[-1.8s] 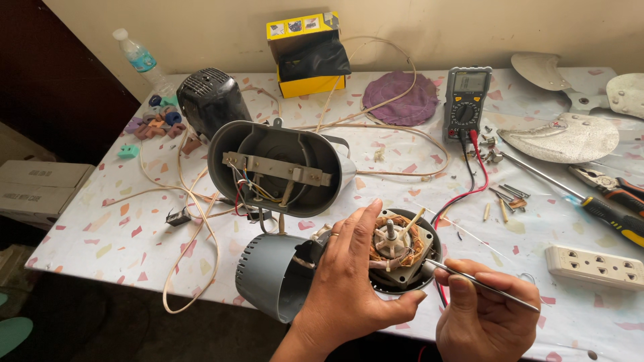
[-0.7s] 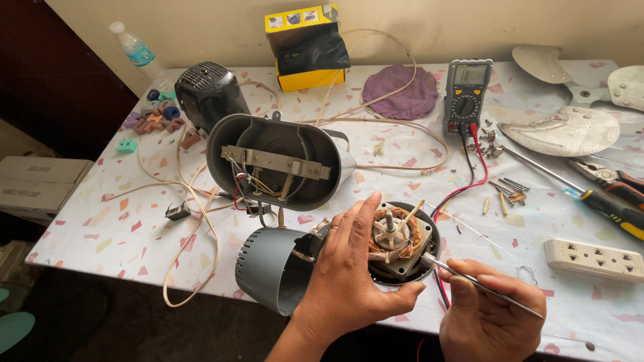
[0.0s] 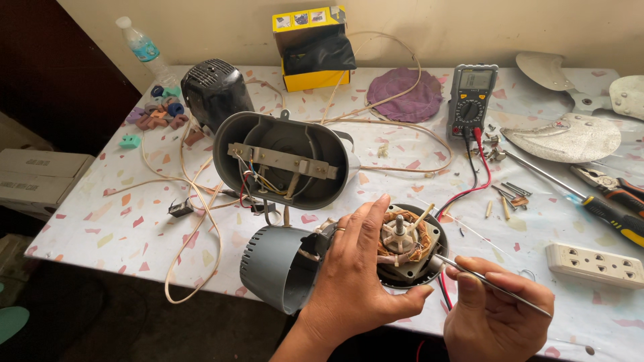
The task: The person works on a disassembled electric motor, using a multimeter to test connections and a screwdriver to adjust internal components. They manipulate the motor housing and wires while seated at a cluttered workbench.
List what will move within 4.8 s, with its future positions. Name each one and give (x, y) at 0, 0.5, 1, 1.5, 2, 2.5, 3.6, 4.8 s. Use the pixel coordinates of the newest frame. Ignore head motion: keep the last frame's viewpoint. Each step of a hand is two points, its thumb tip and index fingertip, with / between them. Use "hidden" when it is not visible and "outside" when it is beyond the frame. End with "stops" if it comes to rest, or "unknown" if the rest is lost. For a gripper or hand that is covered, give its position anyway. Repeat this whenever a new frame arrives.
electric fan motor with copper windings: (404, 246) (397, 241) (400, 233) (407, 219) (422, 233) (413, 281) (417, 285) (419, 296)
metal tweezers: (493, 286) (491, 288) (476, 255) (476, 223) (510, 234) (489, 308) (475, 309) (470, 323)
left hand: (427, 290)/(386, 197) (426, 279)/(376, 194) (435, 263)/(377, 188) (436, 239)/(388, 167) (443, 231)/(415, 177) (435, 297)/(418, 233) (450, 308)/(420, 234) (422, 310)/(421, 238)
right hand: (467, 270)/(498, 279) (471, 276)/(502, 282) (452, 249)/(479, 250) (453, 220)/(475, 217) (486, 230)/(505, 229) (472, 303)/(493, 298) (453, 313)/(476, 303) (457, 338)/(481, 320)

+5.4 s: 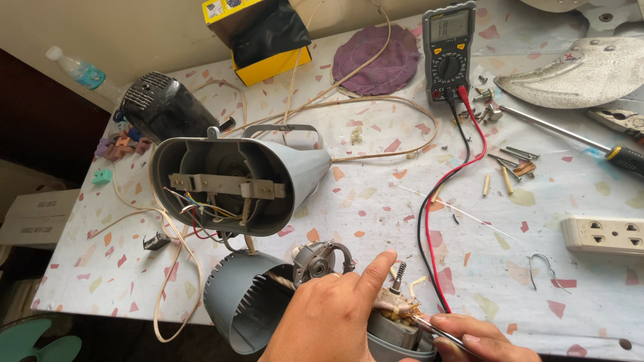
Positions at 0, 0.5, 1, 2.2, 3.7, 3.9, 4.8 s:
electric fan motor with copper windings: (390, 327) (391, 327) (390, 329) (389, 331) (389, 338) (391, 339) (378, 341)
metal tweezers: (459, 343) (458, 343) (461, 346) (468, 340) (443, 354) (444, 351) (467, 351)
left hand: outside/(392, 253) (409, 355)/(392, 252) outside/(393, 253) outside/(389, 252) (367, 332)/(387, 261) (397, 356)/(389, 259) outside/(377, 261)
right hand: outside/(473, 341) (446, 359)/(475, 341) (442, 356)/(467, 339) (440, 337)/(468, 336) outside/(452, 361) outside (437, 345)/(463, 344)

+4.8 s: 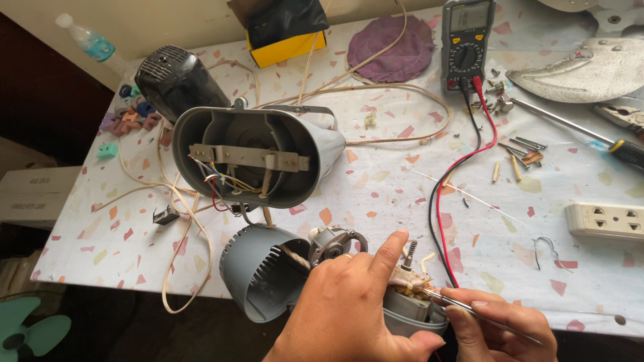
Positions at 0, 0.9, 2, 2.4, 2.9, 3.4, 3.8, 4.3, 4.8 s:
electric fan motor with copper windings: (402, 302) (397, 303) (399, 298) (401, 289) (404, 276) (404, 277) (407, 273) stops
metal tweezers: (482, 317) (476, 330) (483, 323) (475, 307) (458, 290) (441, 283) (481, 283) (483, 272) (465, 246)
left hand: (440, 346)/(400, 230) (432, 345)/(397, 228) (433, 338)/(398, 226) (438, 321)/(395, 219) (407, 283)/(393, 212) (378, 266)/(393, 215) (443, 293)/(393, 210) (446, 301)/(395, 213) (451, 302)/(397, 212)
right hand: (452, 312)/(479, 310) (448, 322)/(473, 324) (455, 316)/(464, 303) (451, 298)/(462, 293) (441, 308)/(455, 286) (484, 308)/(457, 288) (455, 277)/(458, 267) (452, 274)/(458, 264) (453, 262)/(447, 250)

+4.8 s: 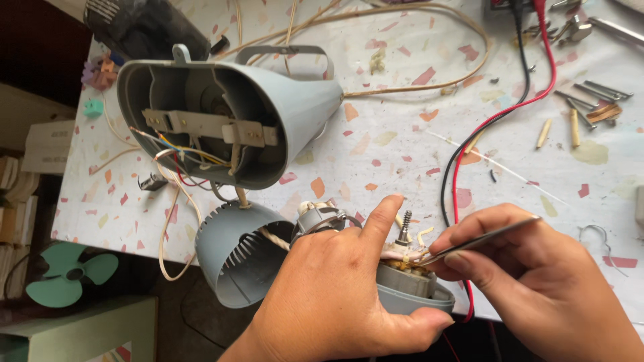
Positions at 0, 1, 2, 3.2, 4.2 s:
electric fan motor with copper windings: (401, 280) (411, 283) (410, 283) stops
metal tweezers: (479, 241) (459, 223) (485, 251) (480, 239) (475, 241)
right hand: (460, 261)/(454, 243) (453, 236)/(447, 223) (460, 270)/(472, 251) (464, 257)/(466, 242) (462, 254)/(464, 237)

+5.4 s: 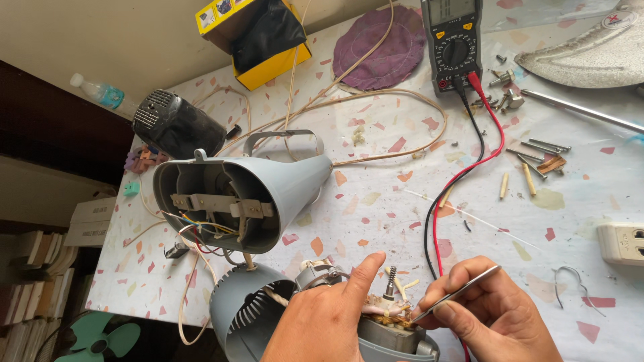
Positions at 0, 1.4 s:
metal tweezers: (456, 295) (455, 308)
left hand: (380, 336)/(381, 251) outside/(380, 253)
right hand: (441, 305)/(451, 294) (431, 320)/(445, 306)

